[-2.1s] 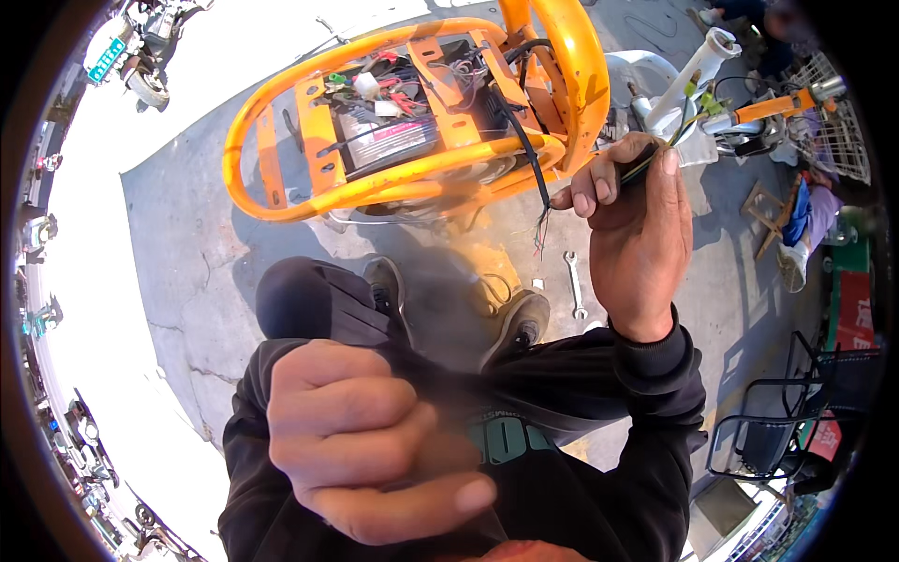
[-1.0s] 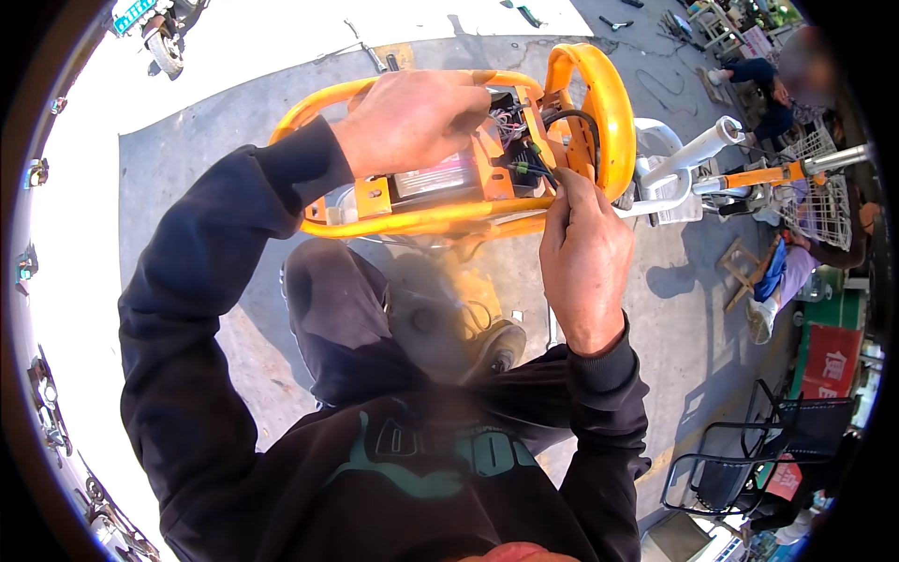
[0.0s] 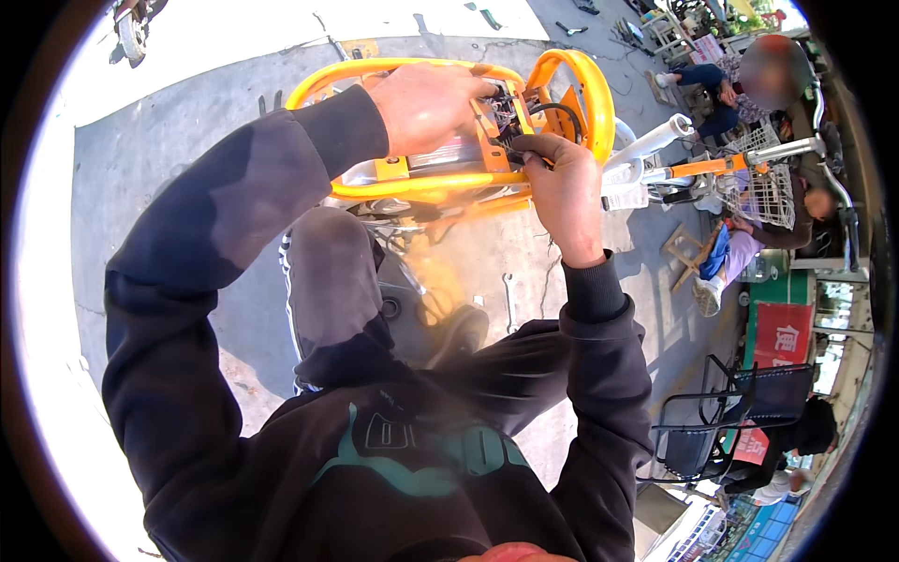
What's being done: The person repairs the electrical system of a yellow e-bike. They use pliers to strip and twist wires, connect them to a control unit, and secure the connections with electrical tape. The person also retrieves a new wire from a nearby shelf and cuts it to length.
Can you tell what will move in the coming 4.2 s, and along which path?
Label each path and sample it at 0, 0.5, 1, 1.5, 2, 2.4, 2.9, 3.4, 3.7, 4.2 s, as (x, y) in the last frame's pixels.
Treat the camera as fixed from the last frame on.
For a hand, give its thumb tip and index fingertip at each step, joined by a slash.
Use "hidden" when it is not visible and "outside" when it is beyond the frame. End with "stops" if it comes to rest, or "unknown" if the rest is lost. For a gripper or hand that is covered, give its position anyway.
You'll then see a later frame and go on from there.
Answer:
black cable with colored wire leads: (511, 149) (510, 135) (507, 127) (520, 124) (496, 158) (502, 137) (439, 134) (425, 137) (420, 137) (413, 141)
left hand: (443, 128)/(468, 130) (450, 128)/(461, 126) (451, 145)/(459, 130) (456, 142)/(468, 123) (438, 141)/(449, 130) (398, 143)/(412, 127) (387, 123)/(395, 104) (358, 133)/(367, 117) (354, 133)/(361, 121) (346, 138)/(354, 126)
right hand: (534, 158)/(523, 147) (525, 148)/(524, 131) (502, 136)/(504, 124) (537, 134)/(535, 117) (510, 175)/(519, 151) (535, 162)/(538, 139) (513, 136)/(514, 134) (525, 155)/(517, 145) (526, 152)/(517, 145) (521, 148)/(496, 135)

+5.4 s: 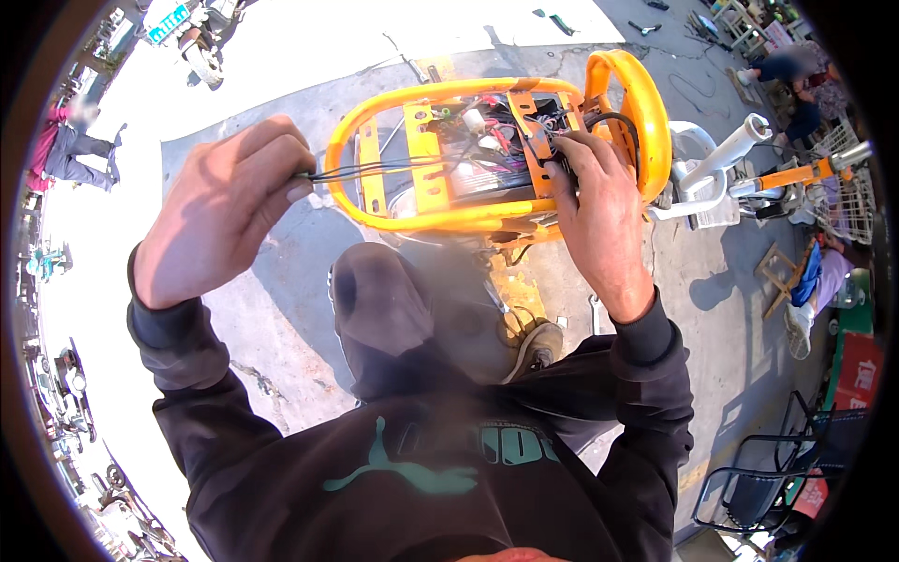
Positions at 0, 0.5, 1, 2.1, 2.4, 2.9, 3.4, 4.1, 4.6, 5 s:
black cable with colored wire leads: (407, 164) (570, 164) (556, 234) (523, 259) (540, 269) (426, 195) stops
large metal scissors: (498, 301) (498, 301) (498, 301) (498, 301) (498, 301) (498, 301) (498, 299) (552, 350) (502, 335) (461, 301)
left hand: (303, 188)/(290, 181) (684, 52)/(626, 40) (587, 341)/(599, 320) (461, 171)/(451, 157) (454, 166)/(444, 153) (427, 134)/(421, 134) (441, 139)/(428, 132) (441, 123)/(437, 126) (445, 128)/(433, 114) (451, 130)/(437, 119)
right hand: (564, 170)/(562, 144) (569, 175)/(537, 177) (575, 231)/(517, 255) (564, 279)/(551, 263) (613, 286)/(585, 276) (529, 292)/(536, 295) (506, 318)/(509, 307) (555, 352)/(559, 327) (564, 302)/(569, 270) (538, 275)/(554, 262)

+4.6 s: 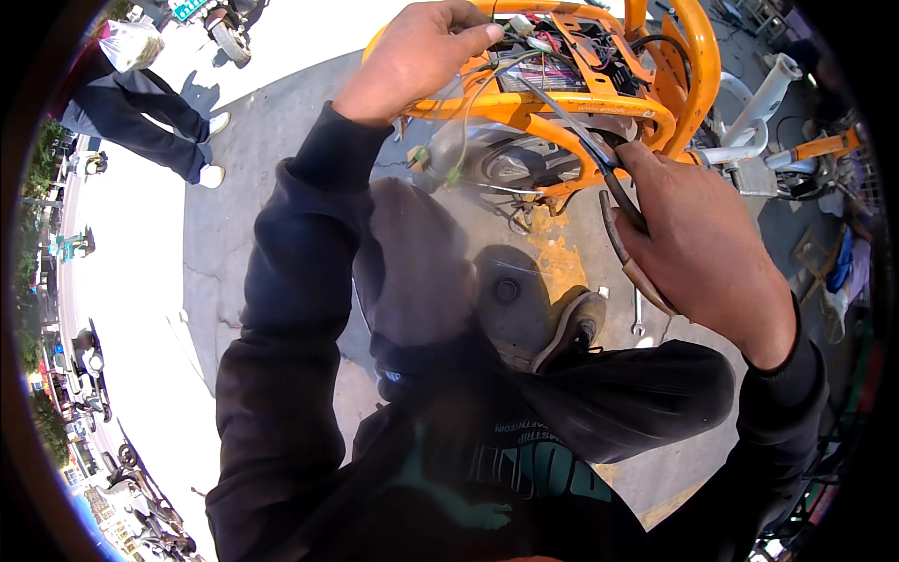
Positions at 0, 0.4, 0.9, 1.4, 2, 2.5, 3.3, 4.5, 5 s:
large metal scissors: (600, 160) (569, 122) (561, 108) (557, 118) (606, 231) (627, 306) (577, 322) hidden (538, 290)
controller wires with green sleeves: (503, 31) (505, 29) (506, 28) (503, 30) (494, 29) (494, 29) (516, 4) (556, 0) (563, 3)
short thin wire piece: (494, 11) (503, 9) (506, 7) (499, 5) (279, 14) hidden hidden hidden hidden
left hand: (497, 35)/(483, 32) (504, 35)/(487, 36) (504, 36)/(487, 39) (495, 34)/(486, 37) (303, 22)/(324, 25) (334, 98)/(322, 90) outside outside (473, 35)/(502, 18)
right hand: (636, 212)/(638, 176) (607, 175)/(622, 163) (607, 169)/(621, 161) (562, 166)/(607, 174) (625, 278)/(635, 247) (631, 342)/(641, 334) (583, 323)/(591, 314) (554, 20)/(560, 29) (554, 17)/(567, 28)

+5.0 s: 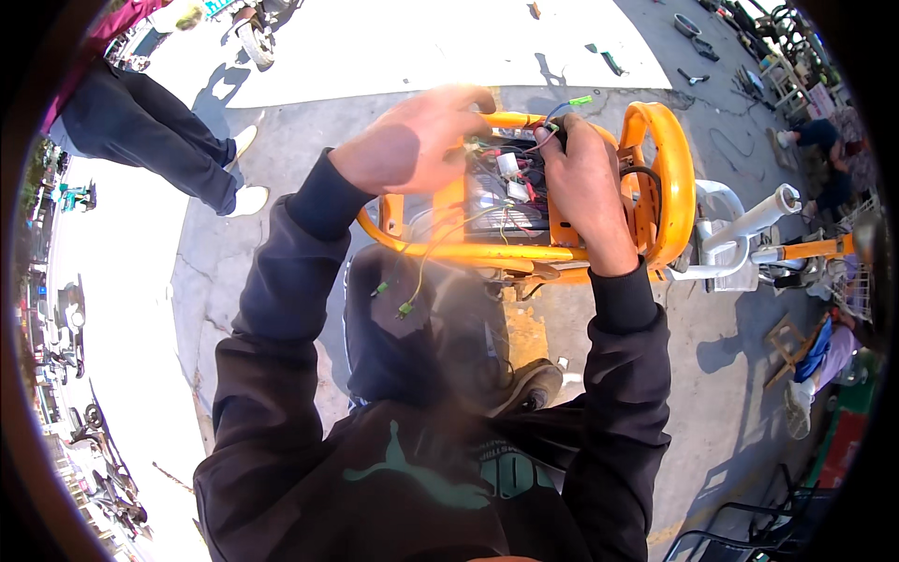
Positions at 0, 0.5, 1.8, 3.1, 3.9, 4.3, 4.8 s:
controller wires with green sleeves: (556, 115) (547, 109) (516, 118) (564, 117) (563, 103) (555, 106) (546, 105)
left hand: (457, 148)/(489, 130) (473, 125)/(470, 114) (482, 139)/(481, 131) (553, 94)/(544, 74) (474, 127)/(472, 128) (466, 128)/(461, 125) (460, 132)/(458, 125)
right hand: (543, 131)/(556, 140) (527, 127)/(538, 132) (517, 143)/(516, 125) (528, 119)/(522, 131) (539, 108)/(539, 126) (519, 123)/(520, 122) (535, 103)/(531, 128)

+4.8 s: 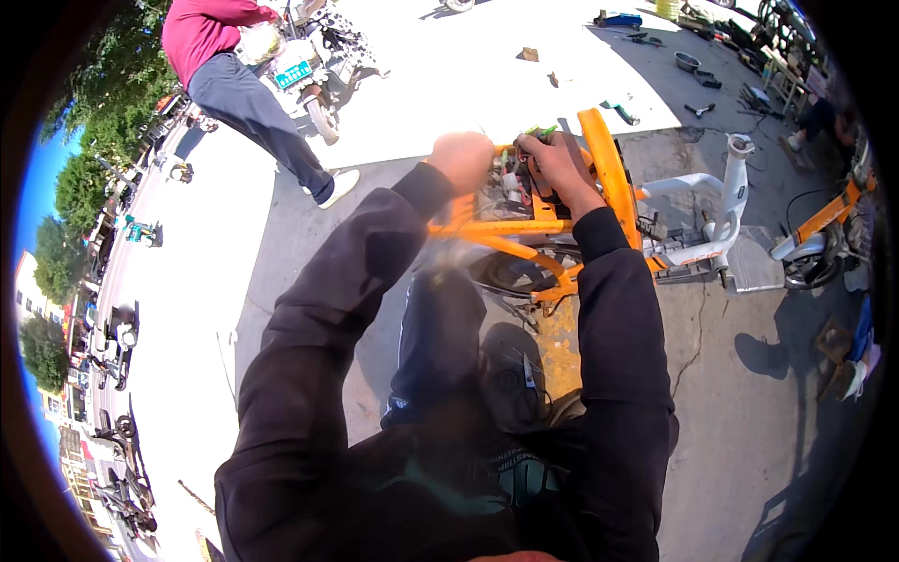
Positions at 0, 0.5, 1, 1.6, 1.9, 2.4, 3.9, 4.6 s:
black cable with colored wire leads: (454, 233) (454, 233) (454, 233) (454, 233) (454, 233) (454, 233) (467, 235) (499, 232)
controller wires with green sleeves: (531, 136) (529, 140) (533, 137) (532, 135) (534, 138) (508, 149) (505, 149) (514, 149)
left hand: (477, 168)/(476, 165) (489, 166)/(483, 169) (502, 161)/(501, 152) (509, 127)/(508, 125) (509, 121)/(512, 127) (506, 135)/(506, 137) (503, 133)/(508, 124) (501, 153)/(512, 146)
right hand: (518, 133)/(521, 153) (518, 135)/(518, 152) (521, 134)/(522, 151) (522, 139)/(522, 156) (529, 146)/(525, 148) (559, 208)/(563, 189) (463, 302)/(452, 285) (546, 166)/(532, 163)

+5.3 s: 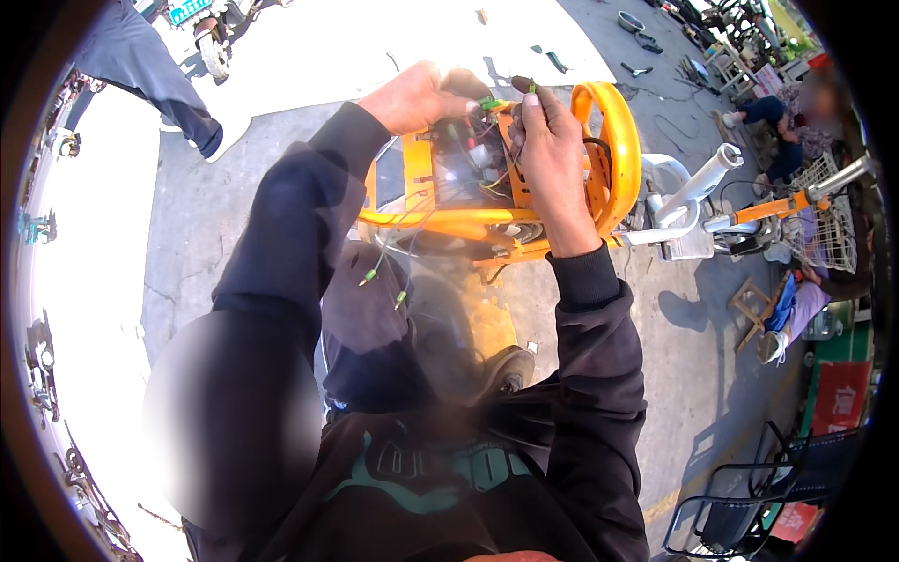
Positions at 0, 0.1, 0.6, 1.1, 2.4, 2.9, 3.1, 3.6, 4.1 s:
black cable with colored wire leads: (447, 205) (447, 202) (451, 214) (449, 221) (453, 215) (456, 220) stops
controller wires with green sleeves: (490, 105) (498, 108) (492, 127) (494, 127) (502, 132) (501, 137) (503, 139) (499, 134) (504, 140)
left hand: (472, 108)/(485, 100) (480, 111)/(492, 103) (481, 124)/(491, 116) (485, 124)/(494, 118) (489, 134)/(509, 119) (488, 133)/(517, 119) (486, 138)/(519, 123) (485, 127)/(502, 123) (486, 140)/(512, 128)
right hand: (531, 100)/(514, 98) (529, 102)/(518, 105) (532, 129)/(533, 120) (529, 143)/(525, 126) (524, 137)/(522, 139) (521, 142)/(523, 146) (522, 138)/(520, 144) (522, 149)/(516, 133) (524, 146)/(524, 142)

